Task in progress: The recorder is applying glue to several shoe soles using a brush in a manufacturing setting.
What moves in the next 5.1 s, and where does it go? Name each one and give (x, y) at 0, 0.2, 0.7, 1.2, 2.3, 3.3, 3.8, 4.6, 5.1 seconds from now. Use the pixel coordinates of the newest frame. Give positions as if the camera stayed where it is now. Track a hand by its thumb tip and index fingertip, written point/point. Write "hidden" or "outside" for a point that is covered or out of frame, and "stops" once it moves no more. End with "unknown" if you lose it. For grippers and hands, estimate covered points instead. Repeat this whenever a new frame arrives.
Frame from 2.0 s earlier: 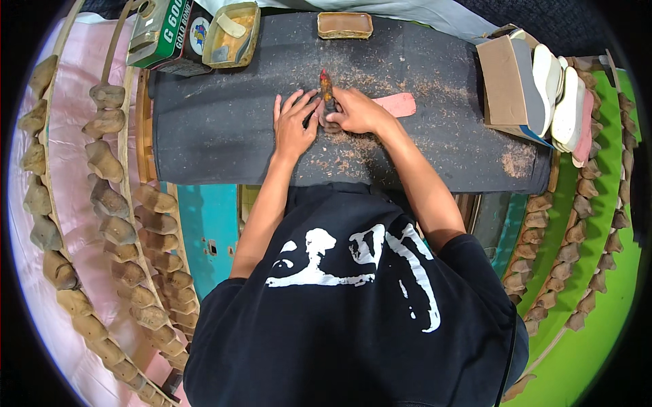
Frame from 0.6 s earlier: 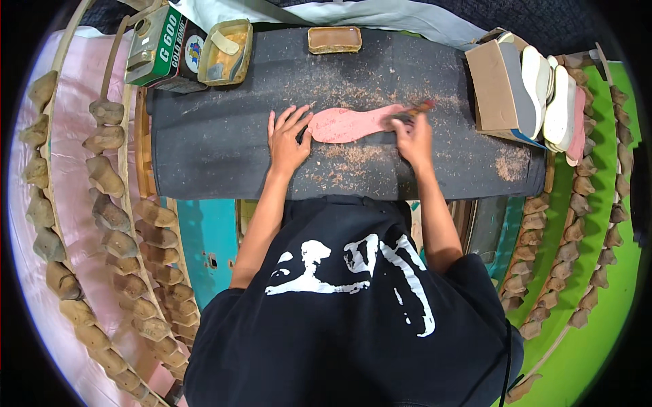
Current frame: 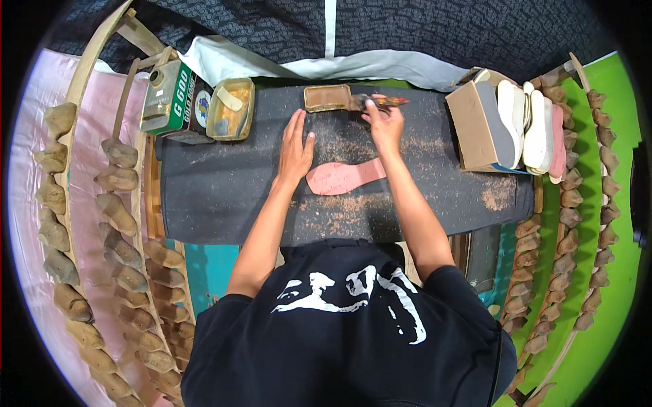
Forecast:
glue brush with red-tipped handle: (377, 102) (356, 92) (357, 97) stops
pink and cream shoe sole: (349, 176) (349, 176) (349, 176) (349, 177) (297, 322) (288, 325) (286, 316) (289, 337) hidden
left hand: (309, 135)/(301, 113) (311, 130)/(301, 109) (299, 170)/(296, 158) (298, 187)/(296, 188) (279, 329)/(272, 327) (302, 323)/(297, 318) (305, 315)/(299, 310) (325, 317)/(321, 311) (363, 260)/(359, 256)
right hand: (369, 102)/(373, 98) (351, 93)/(354, 91) (387, 141)/(388, 135) (391, 170)/(390, 166) (336, 300)/(318, 289) (321, 319)/(309, 309) (317, 308)/(305, 302) (337, 294)/(335, 291) (385, 240)/(388, 239)

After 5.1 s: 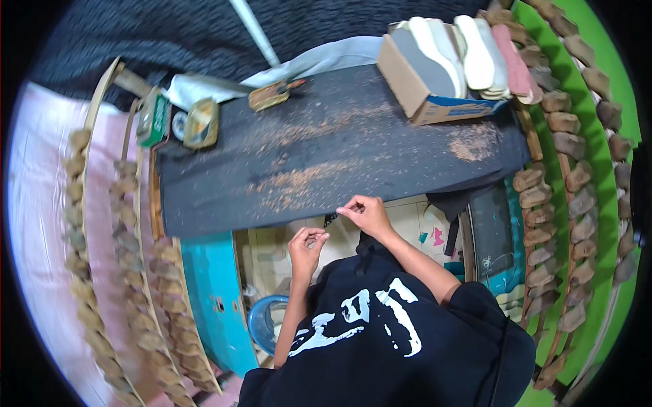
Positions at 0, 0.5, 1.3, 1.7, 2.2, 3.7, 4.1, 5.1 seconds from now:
brown and white shoe sole: (475, 53) (475, 53) (475, 53) (475, 53) (467, 60) (300, 153) (308, 139) (289, 163)
left hand: (326, 236)/(321, 233) (346, 183)/(340, 183) (428, 88)/(426, 79) (468, 38)/(468, 22) (456, 22)/(461, 12) (262, 173)/(263, 170) (295, 182)/(296, 181) (260, 170)/(259, 161)
right hand: (340, 210)/(347, 211) (375, 171)/(378, 172) (447, 129)/(449, 128) (463, 117)/(471, 102) (463, 116)/(469, 102) (313, 162)/(320, 152) (307, 161)/(314, 146) (324, 157)/(326, 149)

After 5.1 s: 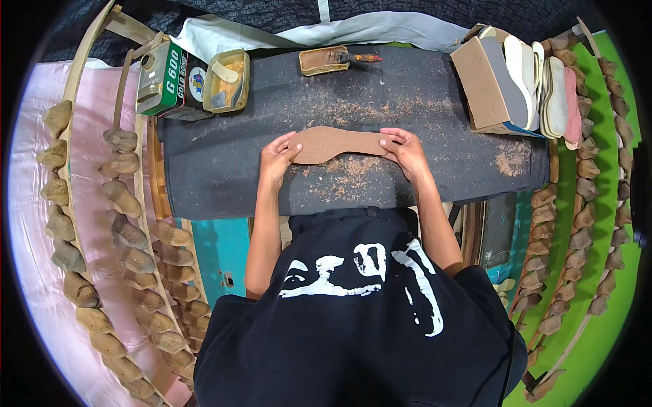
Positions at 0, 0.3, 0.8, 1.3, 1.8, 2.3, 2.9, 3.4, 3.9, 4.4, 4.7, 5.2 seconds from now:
glue brush with red-tipped handle: (359, 58) (359, 58) (359, 58) (359, 58) (354, 53) (369, 76) (401, 127) (414, 137) (412, 138) (408, 145) (371, 143) (296, 147)
left hand: (301, 145)/(296, 133) (301, 145)/(295, 136) (301, 145)/(296, 139) (275, 130)/(274, 133) (309, 93)/(302, 71) (309, 157)/(297, 125) (310, 171)/(296, 141) (309, 172)/(295, 142) unknown
right hand: (380, 142)/(379, 133) (375, 141)/(376, 135) (378, 140)/(379, 135) (383, 119)/(383, 114) (355, 60)/(355, 53) (377, 75)/(375, 72) (388, 127)/(400, 125) (400, 135)/(410, 135) (402, 138)/(412, 135) (400, 145)/(407, 142) (370, 143)/(378, 141) (307, 148)/(309, 142)

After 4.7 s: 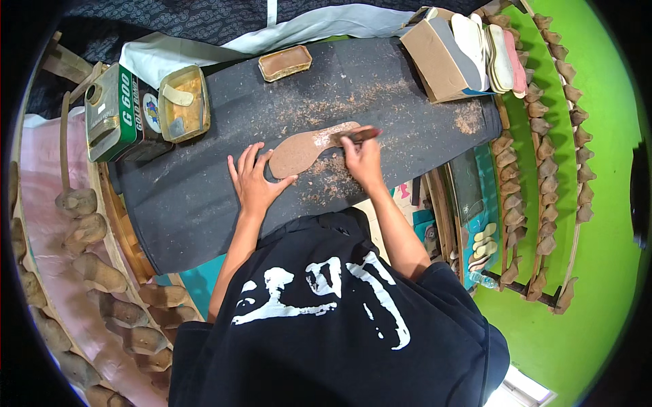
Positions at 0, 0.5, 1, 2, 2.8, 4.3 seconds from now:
glue brush with red-tipped handle: (354, 135) (284, 156) (276, 151) (277, 162) (339, 136) (292, 163)
right hand: (348, 136)/(355, 133) (287, 157)/(289, 150) (282, 151)/(283, 142) (280, 163)/(284, 159) (329, 138)/(334, 136) (287, 172)/(291, 161)

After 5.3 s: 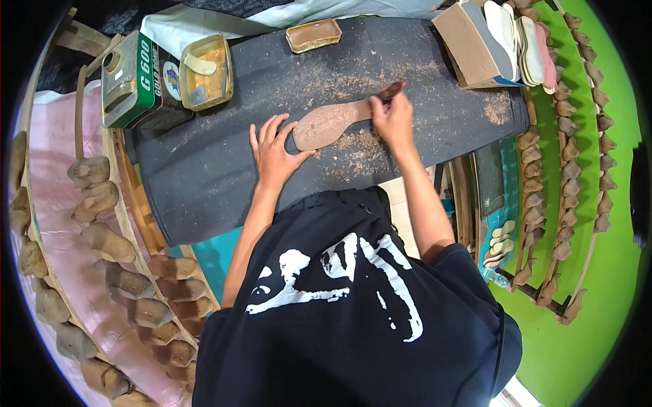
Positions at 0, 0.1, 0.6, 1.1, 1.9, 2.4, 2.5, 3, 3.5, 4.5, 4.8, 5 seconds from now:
glue brush with red-tipped handle: (387, 94) (375, 105) (391, 96) (339, 113) (385, 106) (356, 103) (398, 97) (314, 129) (296, 145) (381, 60) (358, 18) (337, 20)
left hand: (312, 153)/(295, 126) (312, 152)/(295, 125) (313, 152)/(295, 125) (312, 152)/(295, 125) (312, 152)/(295, 124) (309, 151)/(293, 125) (309, 151)/(294, 125) (299, 149)/(290, 127) (303, 150)/(290, 128) (300, 158)/(287, 126) (300, 103)/(294, 74) (305, 80)/(294, 50)
right hand: (372, 99)/(380, 98) (370, 110)/(371, 103) (372, 100)/(380, 97) (332, 121)/(338, 115) (370, 110)/(377, 109) (339, 115)/(347, 112) (380, 100)/(387, 99) (310, 141)/(311, 130) (300, 145)/(296, 134) (372, 67)/(370, 61) (351, 30)/(352, 22) (334, 27)/(334, 19)

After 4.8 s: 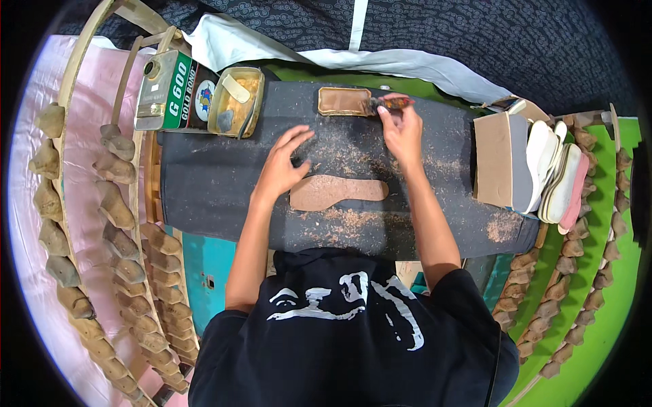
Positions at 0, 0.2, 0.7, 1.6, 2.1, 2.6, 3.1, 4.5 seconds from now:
glue brush with red-tipped handle: (389, 103) (369, 97) (358, 85) (378, 100) stops
brown and white shoe sole: (337, 190) (337, 190) (337, 190) (337, 190) (341, 193) (331, 215) (301, 258) (309, 329)
left hand: (307, 164)/(312, 135) (321, 143)/(321, 109) (315, 141)/(322, 109) (299, 184)/(297, 169) (293, 197)/(287, 186) (278, 228)/(271, 214) (265, 267)/(251, 257) (299, 323)/(295, 321)
right hand: (382, 109)/(387, 100) (368, 98)/(372, 90) (355, 93)/(357, 84) (384, 161)/(389, 150) (382, 192)/(386, 179) (385, 191)/(381, 183) (352, 227)/(350, 218) (331, 326)/(326, 319)

